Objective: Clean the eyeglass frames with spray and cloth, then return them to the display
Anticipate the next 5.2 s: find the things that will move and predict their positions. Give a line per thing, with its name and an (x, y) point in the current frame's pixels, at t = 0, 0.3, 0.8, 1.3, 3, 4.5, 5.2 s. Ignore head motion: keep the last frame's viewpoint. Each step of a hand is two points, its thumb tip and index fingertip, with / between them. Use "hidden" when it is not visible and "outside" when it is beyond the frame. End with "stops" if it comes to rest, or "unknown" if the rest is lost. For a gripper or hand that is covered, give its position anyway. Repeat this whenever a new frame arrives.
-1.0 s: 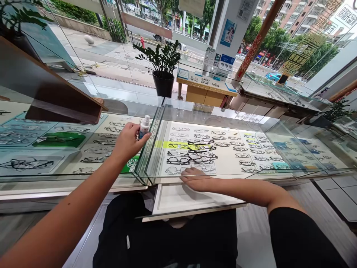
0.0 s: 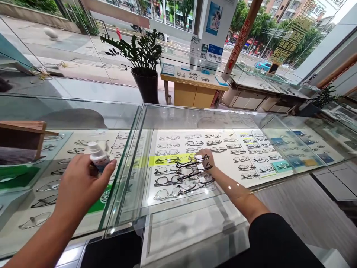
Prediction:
small white spray bottle: (100, 159) (100, 157) (102, 157) (102, 157) (104, 159) (107, 161) (108, 161)
dark purple-framed eyeglasses: (219, 150) (219, 150) (216, 148) (214, 147) (180, 211) (190, 151) (192, 151)
dark thin-framed eyeglasses: (215, 142) (215, 142) (215, 142) (214, 144) (181, 201) (189, 144) (190, 142)
right hand: (198, 158)/(197, 156) (218, 150)/(217, 147) (218, 148)/(216, 148) (216, 148)/(214, 149) (184, 207)/(182, 204) (193, 150)/(193, 149) (195, 148)/(194, 148)

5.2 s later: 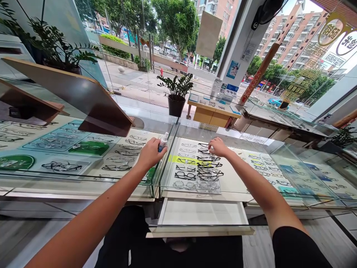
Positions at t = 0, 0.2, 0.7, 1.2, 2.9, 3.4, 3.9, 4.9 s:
brown thin-framed eyeglasses: hidden hidden hidden hidden (224, 150) (218, 149) (197, 167) (206, 137)
right hand: (210, 150)/(209, 151) (212, 146)/(209, 148) (213, 146)/(208, 149) (188, 199)/(182, 203) (223, 153)/(223, 150) (214, 153)/(214, 148) (183, 183)/(184, 165) (206, 138)/(205, 141)

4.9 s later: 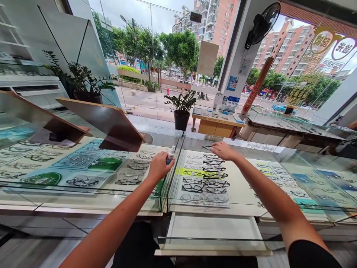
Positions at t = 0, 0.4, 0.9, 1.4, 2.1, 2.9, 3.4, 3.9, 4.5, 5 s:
small white spray bottle: (170, 156) (169, 155) (170, 155) (173, 158) (173, 159) (185, 150) (191, 144) stops
white display drawer: (215, 233) (215, 233) (215, 233) (212, 226) (208, 214) stops
left hand: (173, 159)/(169, 160) (173, 159)/(168, 161) (175, 161)/(169, 161) (178, 163)/(171, 163) (179, 165)/(172, 163) (187, 156)/(185, 154) (193, 150)/(190, 141) (203, 156)/(200, 154) (218, 173)/(216, 170) (217, 171)/(215, 172)
right hand: (210, 148)/(209, 151) (208, 149)/(210, 154) (232, 209)/(228, 172) (242, 233)/(246, 191) (235, 207)/(239, 177) (235, 201)/(240, 177) stops

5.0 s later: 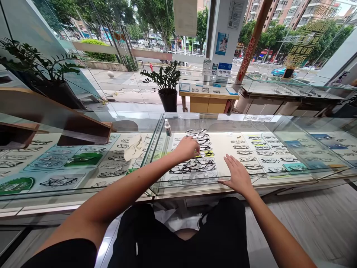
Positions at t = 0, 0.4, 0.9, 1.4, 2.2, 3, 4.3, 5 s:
black-framed eyeglasses: (200, 167) (200, 167) (200, 167) (200, 167) (200, 167) (200, 167) (202, 156) (179, 120)
dark purple-framed eyeglasses: (202, 147) (202, 146) (200, 140) (200, 140) (200, 140) (200, 140) (200, 140) hidden
dark thin-framed eyeglasses: (201, 141) (201, 141) (200, 137) (199, 136) (199, 133) (199, 133) (199, 133) hidden
left hand: (198, 153)/(197, 154) (198, 149)/(197, 150) (197, 138)/(196, 138) (198, 136)/(197, 136) (197, 132)/(197, 135) (198, 149)/(196, 144) (199, 155)/(197, 157) (173, 116)/(176, 118)
right hand: (219, 178)/(224, 157) (219, 179)/(224, 157) (218, 178)/(224, 157) (218, 179)/(223, 157) (219, 179)/(223, 157) (219, 178)/(223, 156) (221, 182)/(223, 158) (179, 120)/(180, 122)

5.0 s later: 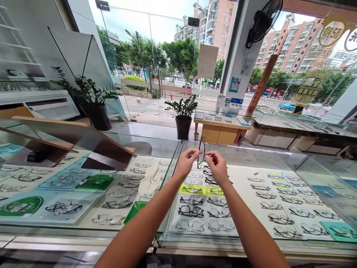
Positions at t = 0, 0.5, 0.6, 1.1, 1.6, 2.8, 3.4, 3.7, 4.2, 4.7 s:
black-framed eyeglasses: (201, 153) (204, 155) (204, 156) (205, 156) (207, 157) (197, 152) (198, 149) (207, 151) (207, 153) (220, 156)
left hand: (201, 152)/(201, 153) (204, 154)/(204, 157) (204, 155)/(204, 157) (203, 155)/(202, 158) (204, 156)/(203, 160) (197, 150)/(196, 152) (199, 149)/(198, 151) (207, 155)/(205, 156) (208, 158)/(208, 157) (192, 151)/(184, 141)
right hand: (206, 157)/(206, 157) (207, 160)/(206, 163) (208, 160)/(207, 163) (220, 155)/(218, 155) (229, 152)/(230, 149) (218, 157)/(217, 154) (211, 159)/(212, 151) (204, 161)/(204, 155) (206, 161)/(206, 156) (217, 157)/(213, 155)

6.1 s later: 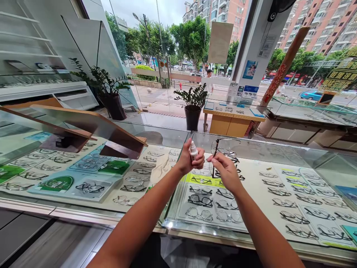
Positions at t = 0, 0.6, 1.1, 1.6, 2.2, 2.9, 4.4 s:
small white spray bottle: (194, 151) (203, 155) (193, 145) (187, 138) (174, 144) stops
cream cleaning cloth: (161, 168) (161, 168) (161, 168) (161, 168) (161, 168) (159, 173) (207, 151)
black-framed eyeglasses: (216, 156) (214, 157) (225, 150) (227, 149) (225, 150) (222, 154) (217, 157)
left hand: (193, 139)/(196, 160) (207, 147)/(202, 162) (216, 158)/(206, 171) (189, 142)/(188, 142) (177, 147)/(175, 145) (153, 177)/(149, 177) (205, 144)/(197, 145)
right hand: (213, 159)/(211, 166) (211, 159)/(208, 165) (221, 153)/(216, 156) (223, 152)/(218, 155) (221, 154)/(215, 157) (218, 158)/(214, 161) (214, 160)/(209, 165)

